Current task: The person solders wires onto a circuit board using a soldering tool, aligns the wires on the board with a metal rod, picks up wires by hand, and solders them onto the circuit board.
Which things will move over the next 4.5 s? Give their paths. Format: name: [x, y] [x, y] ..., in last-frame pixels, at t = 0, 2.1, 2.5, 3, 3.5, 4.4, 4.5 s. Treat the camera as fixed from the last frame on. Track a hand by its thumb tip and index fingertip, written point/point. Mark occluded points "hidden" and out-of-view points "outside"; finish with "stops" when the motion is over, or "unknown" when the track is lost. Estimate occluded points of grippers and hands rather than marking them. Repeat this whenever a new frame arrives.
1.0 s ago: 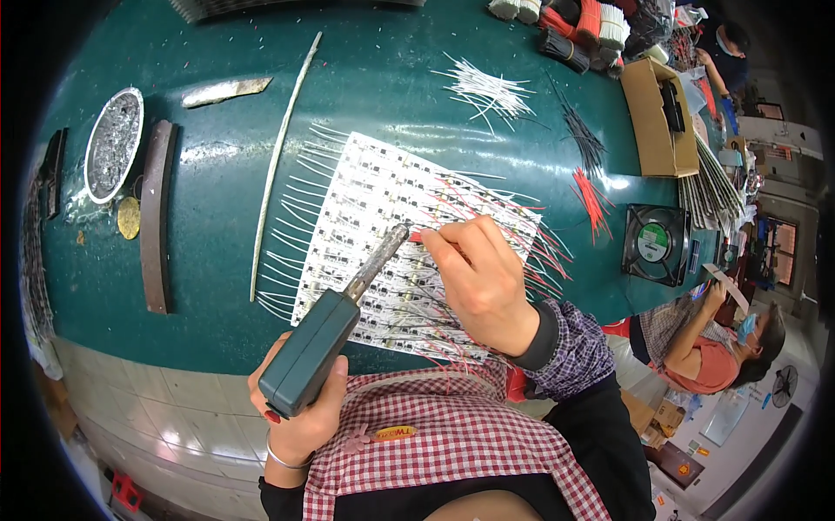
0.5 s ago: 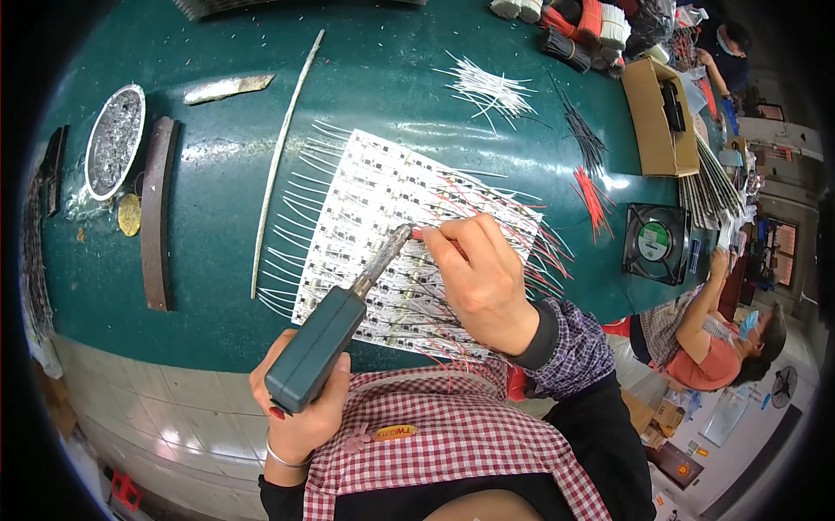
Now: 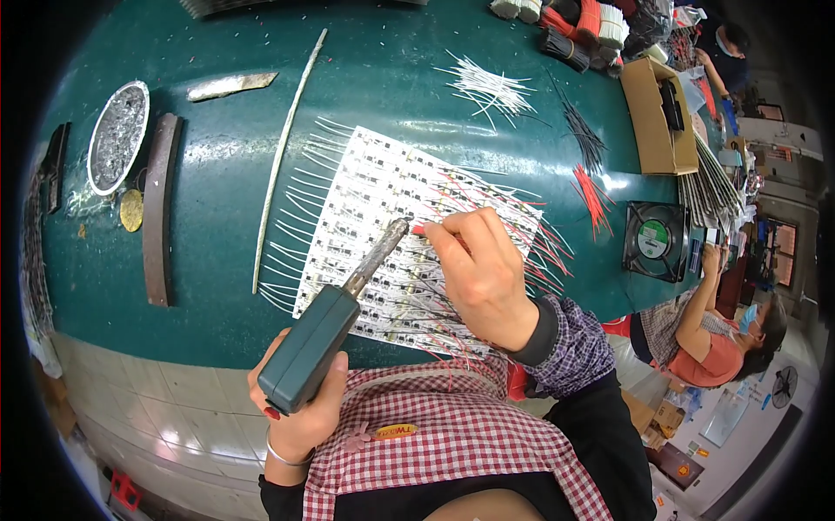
dark green soldering gun: [324, 326] [309, 336] [318, 334] [304, 336] [303, 341] stops
left hand: [335, 359]/[322, 340] [328, 360]/[314, 343] [332, 358]/[322, 342] [323, 367]/[306, 349] [322, 368]/[305, 351] [322, 371]/[308, 356] [323, 371]/[310, 355]
right hand: [451, 249]/[430, 225] [441, 267]/[429, 244] [436, 268]/[430, 243] [434, 267]/[429, 241] [440, 282]/[432, 261] [432, 284]/[421, 262] [433, 284]/[419, 262]

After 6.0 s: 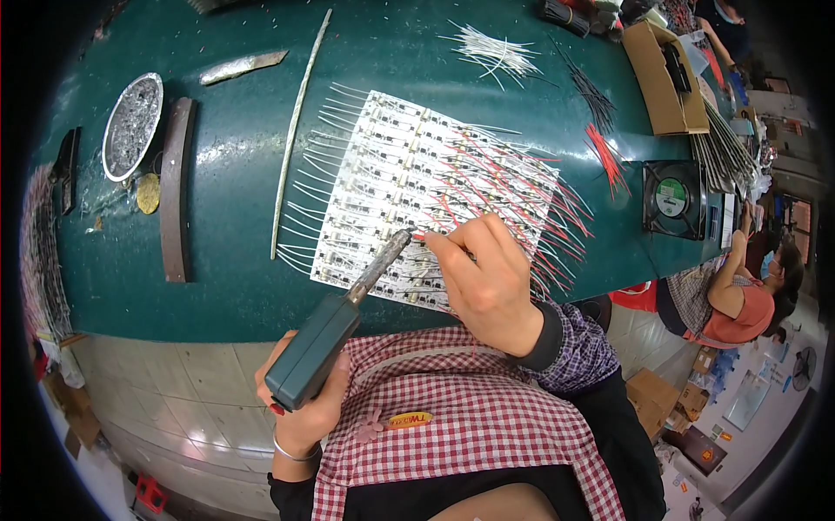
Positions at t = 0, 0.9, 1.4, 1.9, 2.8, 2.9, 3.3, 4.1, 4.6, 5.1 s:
dark green soldering gun: [327, 330] [315, 341] [328, 338] [319, 343] [324, 347] [327, 346] [330, 344] [323, 357] [329, 353] [330, 351]
left hand: [339, 359]/[327, 342] [333, 364]/[315, 347] [339, 368]/[327, 351] [336, 370]/[323, 355] [340, 373]/[327, 358] [341, 375]/[329, 359] [342, 372]/[331, 359] [338, 380]/[324, 366] [342, 379]/[332, 367] [341, 378]/[331, 366]
right hand: [447, 258]/[435, 236] [442, 271]/[432, 252] [439, 269]/[428, 253] [443, 267]/[431, 251] [439, 279]/[428, 266] stops

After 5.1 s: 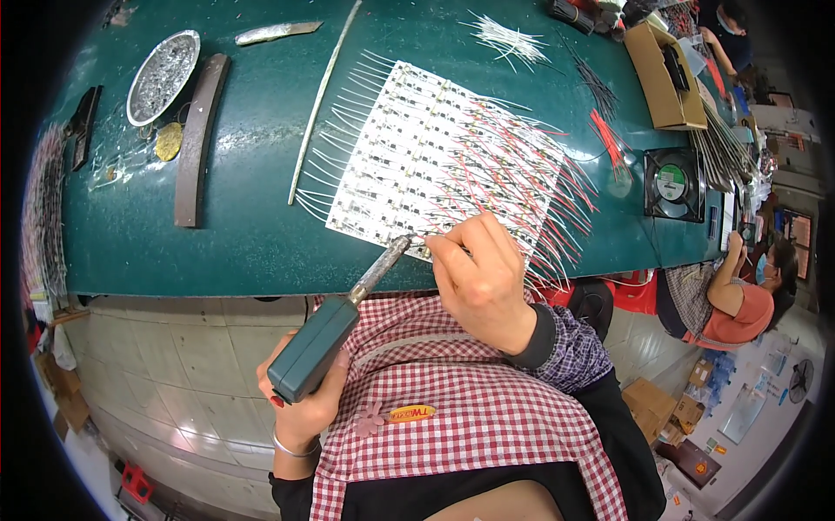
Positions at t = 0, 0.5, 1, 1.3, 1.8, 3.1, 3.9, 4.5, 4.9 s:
dark green soldering gun: [327, 328] [313, 334] [304, 326] [298, 327] [297, 330] [319, 346] [144, 196] stops
long thin metal rod: [318, 96] [318, 96] [318, 96] [318, 96] [318, 96] [318, 96] [318, 96] [318, 87] [290, 152]
thin red wire: hidden hidden [471, 196] [462, 187] [440, 245] [424, 256] hidden hidden hidden
left hand: [337, 358]/[327, 344] [334, 359]/[317, 339] [330, 351]/[311, 333] [323, 350]/[305, 333] [323, 354]/[304, 337] [338, 368]/[326, 356] [145, 196]/[163, 217] [290, 196]/[270, 196] [264, 263]/[258, 258]
right hand: [443, 253]/[434, 241] [443, 252]/[435, 242] [481, 201]/[486, 199] [472, 184]/[483, 187] [475, 255]/[470, 244] [431, 259]/[435, 262] [435, 261]/[441, 196] [481, 252]/[478, 190] [477, 252]/[465, 193]

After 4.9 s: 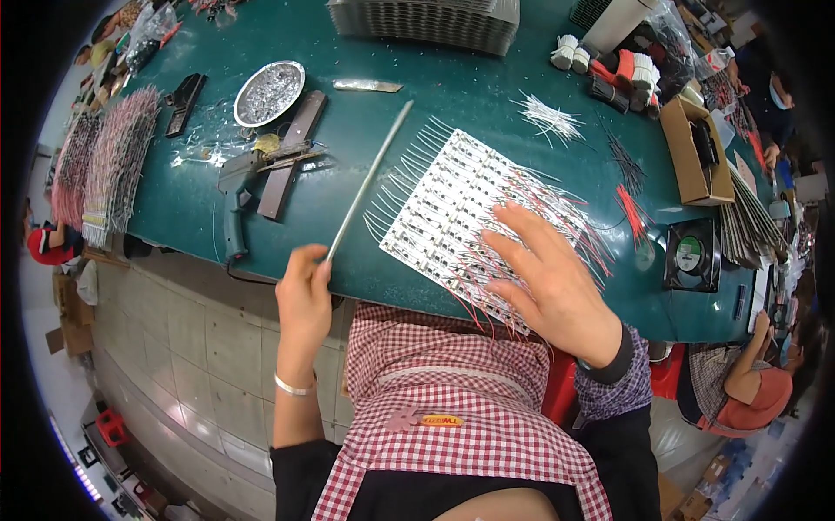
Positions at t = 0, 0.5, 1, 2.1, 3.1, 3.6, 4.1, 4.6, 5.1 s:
long thin metal rod: [368, 181] [366, 323] [376, 304] [384, 299] [417, 234] [435, 209] [438, 211] [445, 214] [461, 218]
left hand: [325, 262]/[322, 258] [323, 399]/[333, 400] [332, 384]/[340, 388] [342, 378]/[352, 378] [378, 303]/[379, 288] [386, 292]/[384, 276] [390, 291]/[391, 269] [402, 293]/[404, 265] [426, 302]/[442, 261]
right hand: [497, 287]/[493, 236] [428, 262]/[422, 229] [421, 246]/[424, 237] [435, 239]/[431, 225] [459, 246]/[453, 230] [518, 167]/[492, 138] [504, 168]/[486, 146] [504, 169]/[487, 151] [509, 170]/[492, 159]

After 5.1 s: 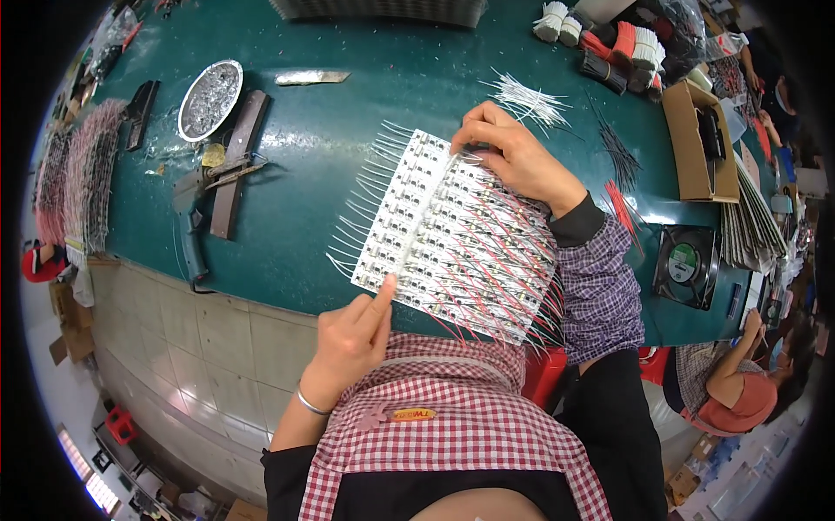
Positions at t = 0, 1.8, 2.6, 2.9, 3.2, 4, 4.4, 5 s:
dark green soldering gun: [190, 195] [190, 195] [190, 195] [190, 195] [196, 192] [121, 238] [123, 242] [138, 225]
long thin metal rod: [420, 218] [435, 201] [339, 154] [332, 192] stops
left hand: [385, 310]/[397, 272] [401, 281]/[419, 218] [316, 248]/[317, 203] [208, 240]/[184, 222] [200, 227]/[178, 222] [140, 252]/[146, 231] [140, 256]/[145, 237] [160, 246]/[160, 223]
right hand: [475, 160]/[454, 149] [463, 151]/[457, 142] [493, 227]/[487, 197] [620, 236]/[642, 214] [614, 219]/[631, 203] [564, 148]/[569, 121] [560, 134]/[565, 126] [544, 134]/[548, 99]

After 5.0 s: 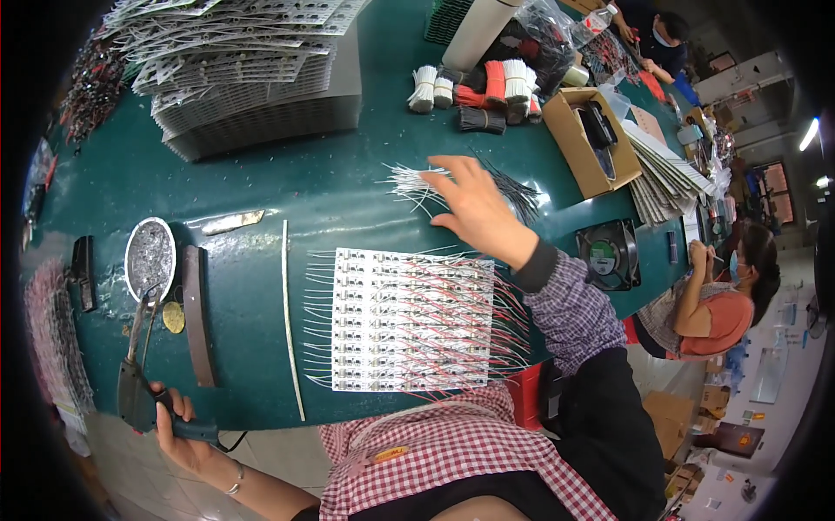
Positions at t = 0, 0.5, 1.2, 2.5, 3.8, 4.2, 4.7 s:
dark green soldering gun: [137, 395] [150, 403] [180, 395] [296, 349] [318, 332] [311, 340] [310, 348]
small bunch of white wires: [417, 184] [409, 179] [411, 184] [380, 253] [385, 254] [385, 253] [379, 264]
left hand: [161, 405]/[151, 383] [182, 418]/[158, 387] [221, 415]/[193, 380] [327, 373]/[306, 353] [346, 362]/[333, 357] [341, 369]/[328, 364] [341, 377]/[330, 372]
right hand: [446, 204]/[440, 173] [427, 182]/[425, 180] [436, 184]/[428, 179] [404, 255]/[382, 250] [402, 251]/[389, 246] [403, 252]/[390, 245] [399, 268]/[382, 261]

